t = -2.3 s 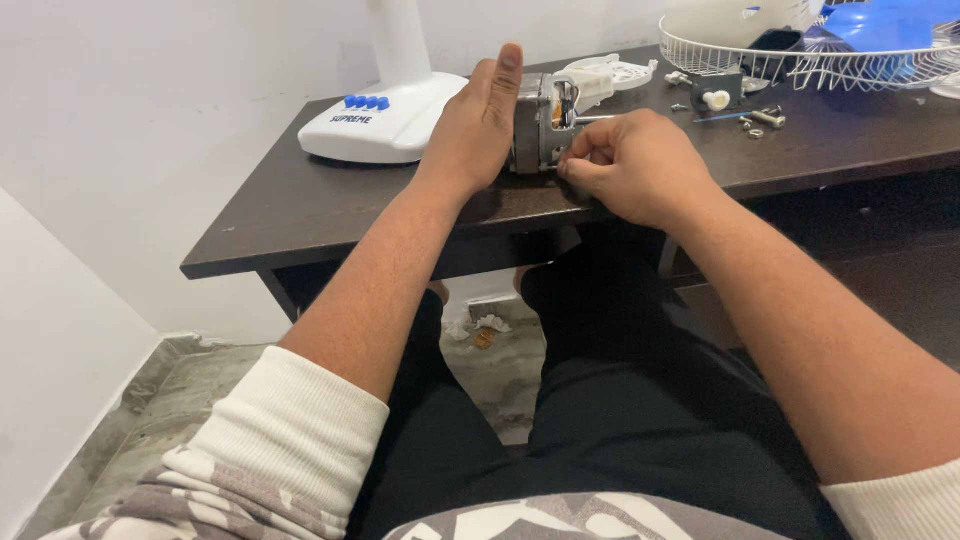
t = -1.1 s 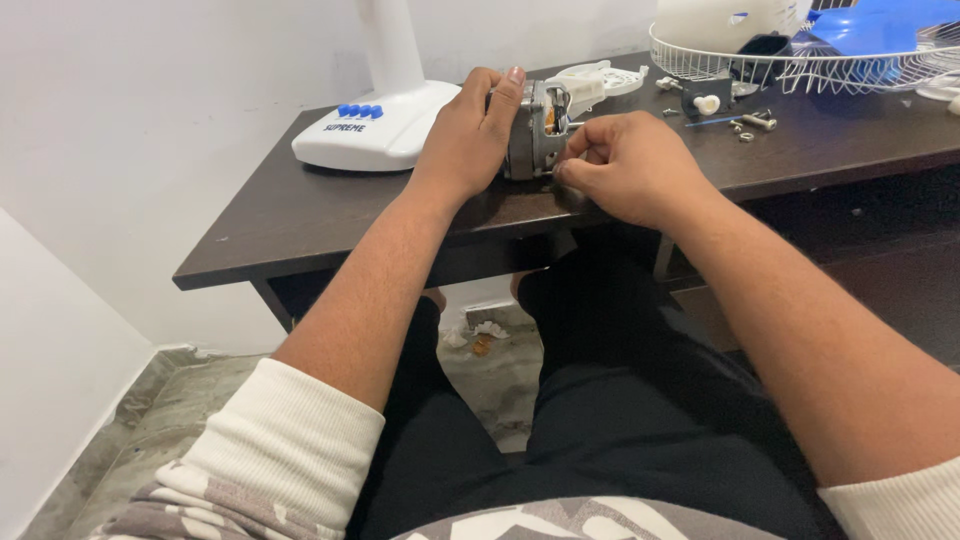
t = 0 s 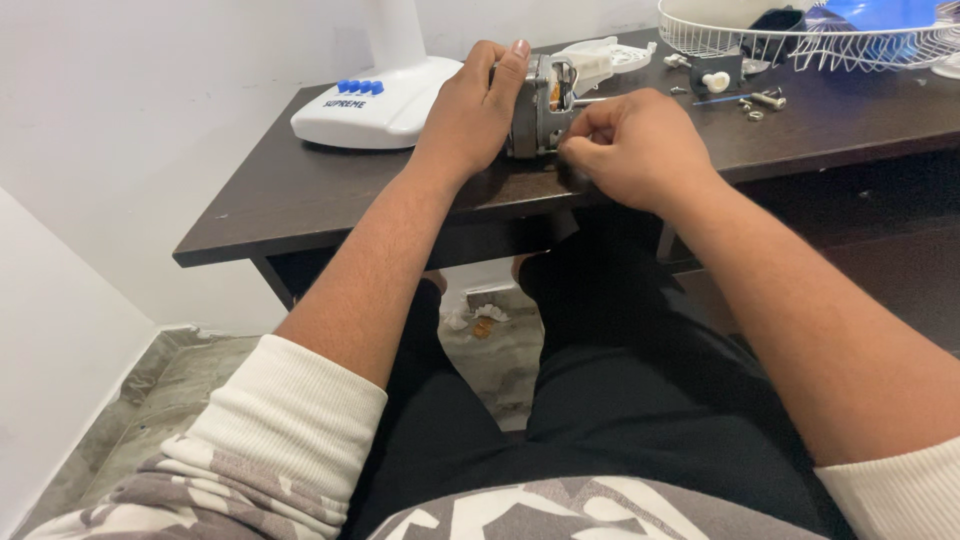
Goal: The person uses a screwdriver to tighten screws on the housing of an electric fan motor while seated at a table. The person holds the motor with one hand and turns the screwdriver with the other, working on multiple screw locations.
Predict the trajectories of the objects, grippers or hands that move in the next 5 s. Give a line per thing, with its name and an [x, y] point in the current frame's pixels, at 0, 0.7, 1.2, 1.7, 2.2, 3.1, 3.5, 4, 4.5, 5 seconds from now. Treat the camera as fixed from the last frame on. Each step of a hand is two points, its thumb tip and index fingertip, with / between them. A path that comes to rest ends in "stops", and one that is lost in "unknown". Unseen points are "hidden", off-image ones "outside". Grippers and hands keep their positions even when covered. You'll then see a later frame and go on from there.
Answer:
grey metal fan motor: [540, 106] [540, 106] [540, 108] [539, 107] [539, 106] [540, 107] [537, 105] [533, 111] [519, 111] [506, 102]
long metal screw: [552, 152] [552, 151] [554, 153] [552, 152] [555, 151] [555, 152] [554, 150] [550, 154] [542, 153] [534, 139]
left hand: [520, 49]/[514, 81] [520, 51]/[513, 76] [519, 54]/[515, 83] [520, 51]/[512, 80] [518, 54]/[512, 79] [516, 52]/[512, 74] [508, 55]/[500, 73] [497, 63]/[497, 68] [480, 70]/[477, 73] [458, 65]/[469, 76]
right hand: [571, 151]/[576, 152] [569, 159]/[572, 155] [571, 156]/[581, 159] [568, 161]/[571, 153] [576, 156]/[577, 150] [575, 152]/[583, 151] [565, 159]/[573, 152] [561, 144]/[580, 159] [553, 142]/[570, 156] [541, 124]/[565, 154]

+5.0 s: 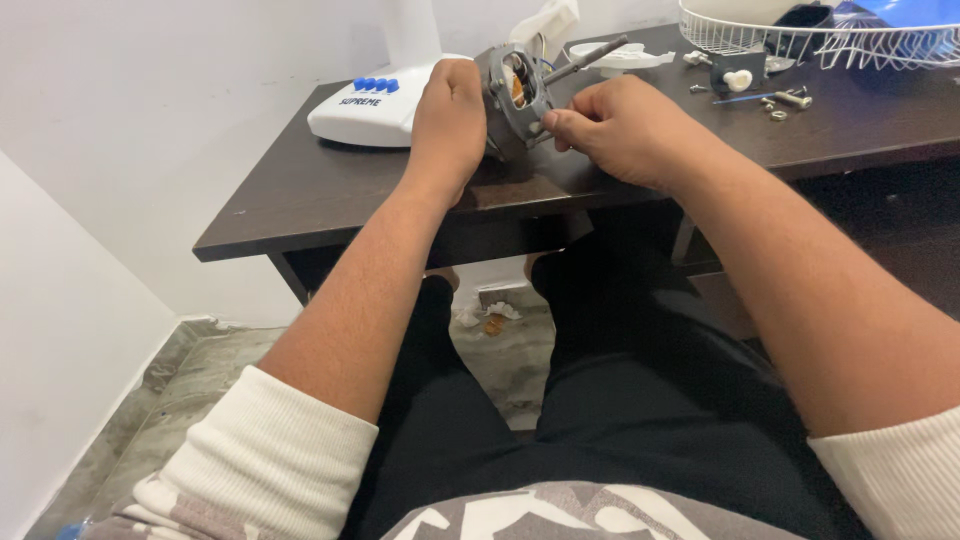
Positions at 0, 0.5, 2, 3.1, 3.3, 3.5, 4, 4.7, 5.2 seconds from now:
right hand: [549, 123]/[574, 153] [557, 110]/[573, 156] [552, 141]/[580, 160] [555, 146]/[585, 165] [554, 154]/[572, 159] [551, 154]/[572, 152] [554, 162]/[569, 163] [550, 149]/[576, 158] [548, 154]/[574, 160]

